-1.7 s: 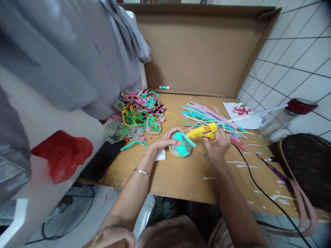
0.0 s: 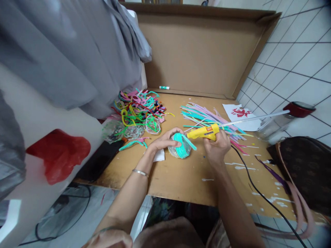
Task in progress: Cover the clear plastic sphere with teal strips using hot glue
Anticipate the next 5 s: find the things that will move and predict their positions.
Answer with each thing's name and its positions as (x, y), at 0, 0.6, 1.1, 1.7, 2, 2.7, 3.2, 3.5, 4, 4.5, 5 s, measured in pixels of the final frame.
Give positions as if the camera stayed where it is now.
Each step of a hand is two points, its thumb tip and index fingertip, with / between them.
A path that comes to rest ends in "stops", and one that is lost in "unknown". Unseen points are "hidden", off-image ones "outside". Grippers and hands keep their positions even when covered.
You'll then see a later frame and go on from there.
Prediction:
yellow hot glue gun: (205, 132) (206, 132) (206, 132) (207, 138) (206, 144) (213, 149) stops
right hand: (209, 137)/(210, 138) (208, 138)/(210, 139) (206, 136)/(209, 135) (205, 141)/(214, 141) (204, 147)/(213, 147) (191, 144)/(195, 134) (192, 135)/(188, 134) (190, 138)/(186, 138) (188, 141)/(185, 141) (186, 142)/(183, 142) (185, 142)/(183, 143)

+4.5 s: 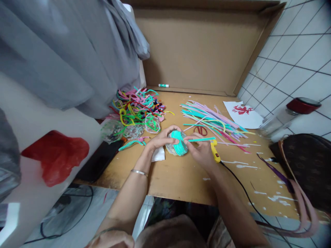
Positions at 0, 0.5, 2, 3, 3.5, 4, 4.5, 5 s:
left hand: (179, 143)/(180, 133) (178, 141)/(180, 133) (183, 145)/(182, 130) (186, 152)/(184, 134) (186, 150)/(183, 133) (186, 149)/(184, 135) (186, 151)/(184, 135) (186, 152)/(186, 136)

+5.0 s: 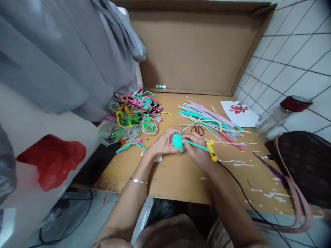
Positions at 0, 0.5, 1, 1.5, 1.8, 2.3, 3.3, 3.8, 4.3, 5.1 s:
black smartphone: (95, 163) (95, 163) (95, 163) (95, 163) (95, 163) (95, 163) (95, 163) (106, 154) (109, 155) (112, 161)
right hand: (184, 141)/(181, 139) (183, 140)/(181, 136) (185, 137)/(180, 130) (181, 139)/(179, 131) (181, 138)/(179, 132) (181, 138)/(179, 133) (100, 214)/(94, 200) (67, 193)/(77, 178) (71, 198)/(75, 182) (112, 164)/(111, 152)

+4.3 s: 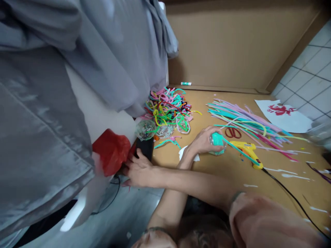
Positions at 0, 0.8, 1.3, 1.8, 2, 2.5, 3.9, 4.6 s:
black smartphone: (144, 150) (152, 157) stops
right hand: (121, 187)/(122, 172) (158, 161)/(155, 149) (239, 166)/(235, 160) (229, 133)/(223, 131) (226, 134)/(219, 133) (228, 133)/(220, 134) (225, 140)/(221, 141) (227, 142)/(223, 142)

